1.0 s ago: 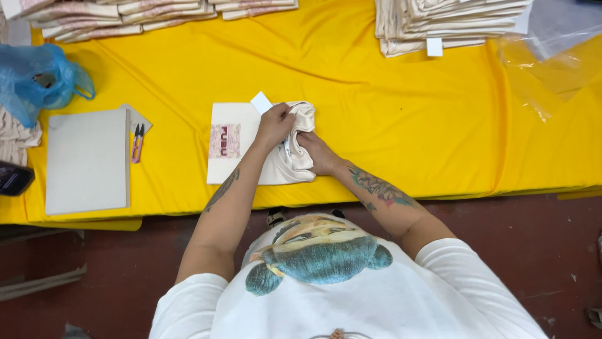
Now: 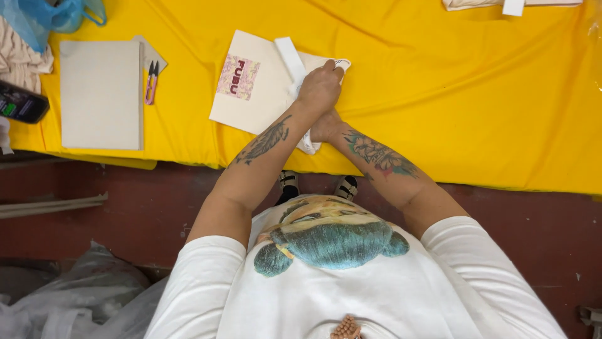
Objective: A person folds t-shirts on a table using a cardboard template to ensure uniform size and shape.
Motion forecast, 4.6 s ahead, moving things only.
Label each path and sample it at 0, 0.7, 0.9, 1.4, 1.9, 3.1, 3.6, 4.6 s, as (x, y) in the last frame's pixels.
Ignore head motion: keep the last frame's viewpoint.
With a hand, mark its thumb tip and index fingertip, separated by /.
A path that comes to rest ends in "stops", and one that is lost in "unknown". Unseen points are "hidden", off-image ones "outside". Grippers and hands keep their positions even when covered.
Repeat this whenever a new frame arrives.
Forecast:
cream FUBU t-shirt with hang tags: (275, 90) (275, 88) (280, 106) (338, 125) (338, 124) (334, 120) (333, 118) (329, 105)
left hand: (334, 80)/(339, 76) (334, 62)/(340, 53) (265, 50)/(259, 38) (271, 181)/(279, 167) (293, 73)/(293, 65) (287, 86)/(290, 82) (302, 71)/(303, 64) (290, 106)/(289, 98)
right hand: (293, 136)/(296, 123) (315, 112)/(318, 102) (332, 121)/(341, 107) (356, 70)/(359, 46) (295, 95)/(306, 74) (295, 89)/(301, 82) (303, 70)/(308, 70) (358, 113)/(372, 103)

